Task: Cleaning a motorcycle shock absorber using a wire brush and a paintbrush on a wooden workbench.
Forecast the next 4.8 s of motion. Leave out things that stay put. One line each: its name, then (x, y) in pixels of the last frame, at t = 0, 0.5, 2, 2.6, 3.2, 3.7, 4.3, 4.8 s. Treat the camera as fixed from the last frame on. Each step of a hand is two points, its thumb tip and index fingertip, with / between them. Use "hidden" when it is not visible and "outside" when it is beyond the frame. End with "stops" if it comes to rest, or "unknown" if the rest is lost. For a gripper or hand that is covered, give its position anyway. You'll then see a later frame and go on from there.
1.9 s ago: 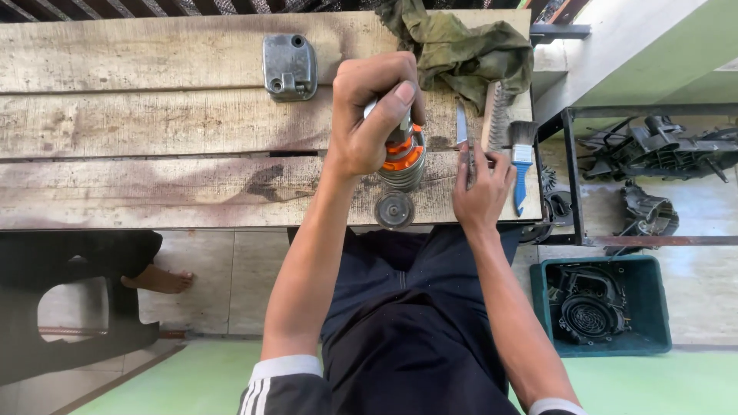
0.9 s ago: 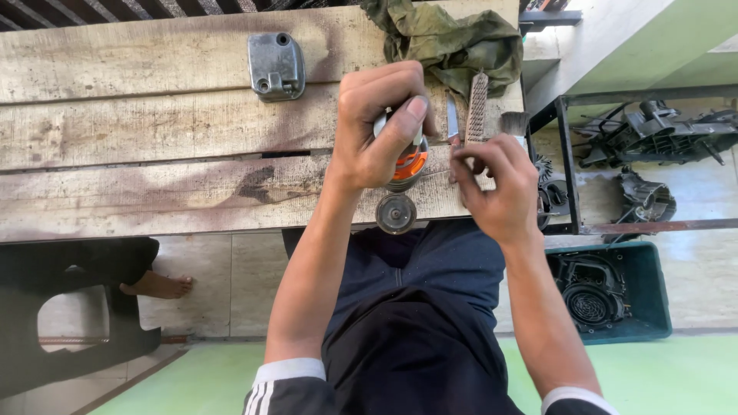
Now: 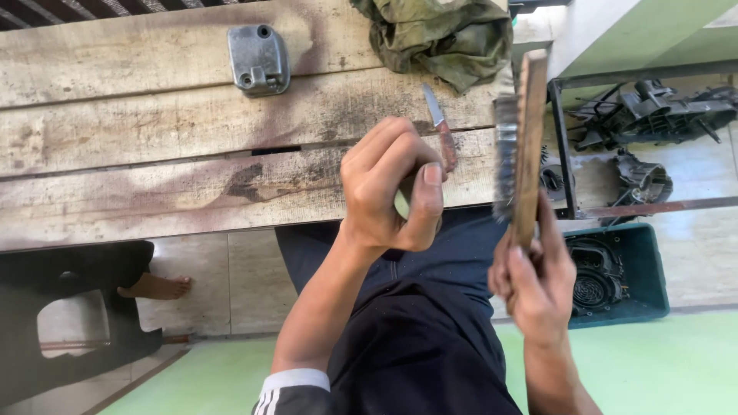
shock absorber with orange collar and coil spring: (407, 202) (414, 216) (412, 220) (403, 212) (398, 208) (391, 196) (416, 216) (416, 213)
wooden-handled wire brush: (525, 156) (440, 129) (466, 169) (429, 100) (425, 162) (437, 108) (439, 127) (486, 142)
left hand: (433, 165)/(428, 169) (435, 185)/(428, 180) (417, 193)/(414, 193) (389, 185)/(392, 184) (395, 173)/(394, 172) (372, 168)/(374, 163) (425, 181)/(419, 180) (425, 178)/(419, 180)
right hand: (515, 247)/(536, 189) (446, 227)/(456, 171) (473, 264)/(480, 209) (438, 180)/(444, 125) (429, 252)/(435, 196) (453, 177)/(454, 130) (445, 215)/(447, 156) (477, 235)/(487, 182)

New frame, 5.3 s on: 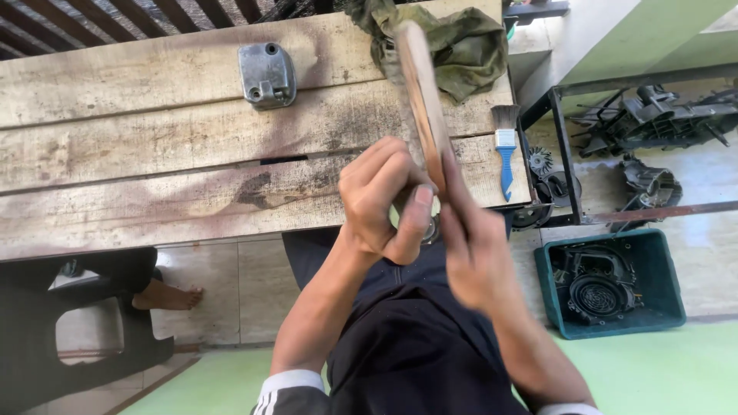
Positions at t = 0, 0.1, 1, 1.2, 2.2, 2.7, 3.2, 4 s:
shock absorber with orange collar and coil spring: (415, 216) (418, 221) (394, 187) (379, 176) (411, 191) (424, 218) (424, 205) (413, 192)
wooden-handled wire brush: (427, 115) (412, 93) (394, 119) (402, 108) (460, 164) (420, 107) (446, 137) (440, 125)
left hand: (428, 192)/(421, 189) (443, 201)/(433, 195) (377, 160)/(378, 161) (351, 148)/(356, 149) (401, 161)/(401, 162) (438, 194)/(429, 188) (431, 167)/(425, 167) (432, 168)/(421, 167)
right hand: (443, 205)/(447, 152) (440, 167)/(436, 118) (433, 208)/(429, 154) (435, 200)/(438, 147) (468, 252)/(481, 202) (443, 182)/(442, 134) (450, 238)/(462, 185) (467, 209)/(474, 157)

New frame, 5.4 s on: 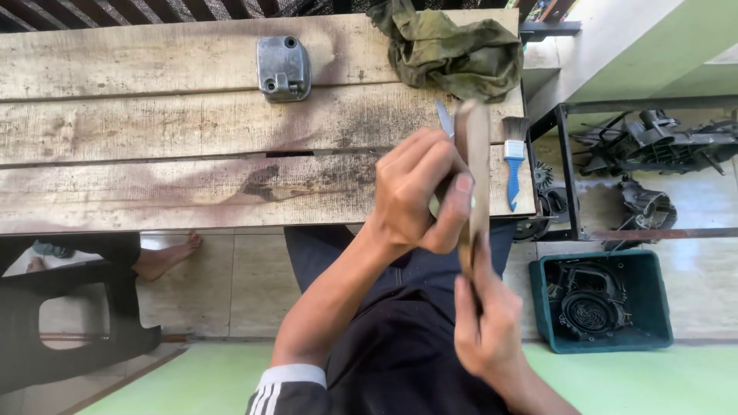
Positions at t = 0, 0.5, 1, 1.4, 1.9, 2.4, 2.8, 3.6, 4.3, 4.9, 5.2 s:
shock absorber with orange collar and coil spring: (441, 205) (420, 192) (419, 205) (390, 183) (397, 185) (402, 187) (406, 193) (418, 137) (429, 135) (435, 152) (411, 135)
wooden-handled wire brush: (474, 196) (475, 115) (452, 146) (461, 120) (454, 171) (412, 102) (467, 131) (500, 139) (499, 147) (443, 71) (444, 126)
left hand: (462, 177)/(455, 173) (441, 166)/(435, 165) (433, 170)/(423, 170) (361, 164)/(368, 160) (383, 166)/(389, 162) (389, 165)/(395, 160) (396, 172)/(398, 166) (433, 61)/(418, 71) (464, 80)/(424, 40) (498, 75)/(457, 96) (416, 4)/(401, 48)
right hand: (463, 274)/(484, 229) (473, 222)/(487, 168) (455, 245)/(472, 192) (464, 201)/(474, 150) (461, 273)/(473, 216) (438, 200)/(444, 143) (479, 195)/(480, 155) (496, 201)/(521, 162) (502, 211)/(517, 174) (458, 147)/(450, 99) (459, 215)/(470, 140)

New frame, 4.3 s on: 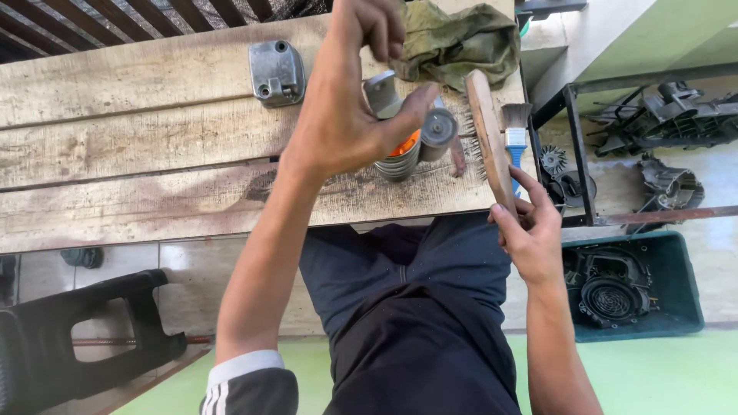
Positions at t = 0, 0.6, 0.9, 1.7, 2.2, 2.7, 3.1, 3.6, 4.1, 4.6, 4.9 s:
shock absorber with orange collar and coil spring: (400, 141) (405, 158) (385, 141) (402, 157) (396, 149) (395, 146) (418, 168) (411, 167) (408, 172) (395, 156) (393, 160)
wooden-handled wire brush: (489, 144) (416, 75) (416, 131) (447, 146) (443, 153) (439, 146) (468, 118) (447, 78) (458, 108) (439, 132) (438, 120)
left hand: (431, 84)/(386, 48) (457, 79)/(423, 101) (375, 14)/(368, 56) (438, 62)/(423, 93) (437, 50)/(417, 86) (429, 55)/(410, 96) (474, 88)/(446, 117) (488, 68)/(450, 101) (477, 73)/(462, 105) (419, 15)/(401, 65) (415, 35)/(412, 78)
right hand: (495, 208)/(509, 170) (436, 150)/(426, 102) (438, 217)/(442, 143) (462, 227)/(468, 157) (455, 241)/(461, 160) (449, 228)/(457, 154) (474, 199)/(491, 124) (460, 183)/(460, 113) (458, 204)/(470, 116) (445, 223)/(456, 134) (442, 216)/(455, 126)

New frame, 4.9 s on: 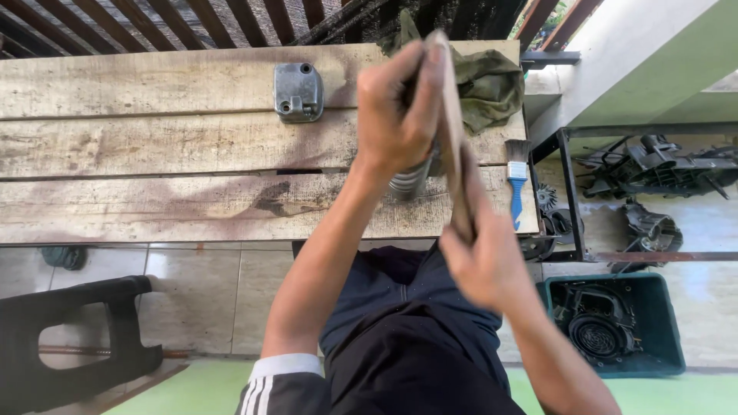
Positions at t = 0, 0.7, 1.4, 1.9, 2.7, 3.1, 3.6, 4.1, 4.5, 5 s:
shock absorber with orange collar and coil spring: (412, 169) (410, 146) (435, 164) (427, 160) (425, 154) (424, 159) (428, 164) stops
wooden-handled wire brush: (452, 138) (538, 143) (472, 157) (456, 122) (455, 99) (457, 123) (458, 153) (449, 161) (456, 107) (457, 90)
left hand: (443, 60)/(435, 98) (450, 67)/(440, 37) (484, 53)/(476, 94) (433, 35)/(444, 68) (458, 35)/(456, 79) (442, 14)/(457, 54) (430, 27)/(446, 67) (428, 27)/(437, 73) (453, 36)/(460, 79) (447, 41)/(458, 78)
right hand: (450, 228)/(467, 145) (553, 225)/(561, 178) (474, 217)/(484, 153) (458, 197)/(474, 131) (453, 176)/(467, 92) (450, 207)/(478, 131) (449, 232)/(481, 154) (438, 247)/(470, 170) (449, 202)/(477, 119) (450, 187)/(478, 96)

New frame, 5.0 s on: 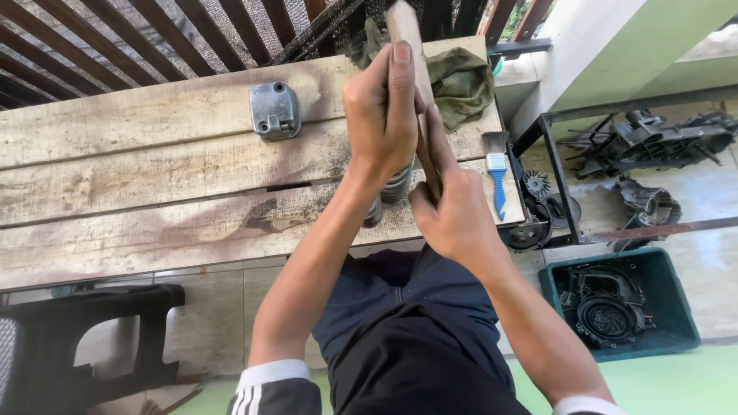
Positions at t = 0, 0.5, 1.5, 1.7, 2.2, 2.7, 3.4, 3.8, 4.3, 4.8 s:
shock absorber with orange collar and coil spring: (398, 173) (394, 160) (391, 159) (407, 183) (402, 174) (394, 174) (407, 171) (408, 157) (401, 146) (399, 152)
wooden-handled wire brush: (420, 98) (419, 134) (445, 178) (423, 123) (442, 156) (427, 187) (427, 172) (427, 147) (422, 154) (421, 133)
left hand: (400, 55)/(418, 86) (372, 53)/(388, 92) (418, 81)/(397, 129) (472, 134)/(434, 154) (430, 49)/(419, 91) (341, 32)/(355, 53) (389, 60)/(385, 79) (365, 57)/(377, 72) (352, 48)/(367, 66) (354, 54)/(374, 68)
right hand: (425, 191)/(440, 102) (438, 216)/(443, 132) (465, 257)/(462, 166) (458, 216)/(449, 134) (446, 251)/(464, 168) (432, 258)/(448, 192) (424, 259)/(448, 179) (435, 244)/(451, 153) (420, 246)/(441, 157) (448, 214)/(441, 124)

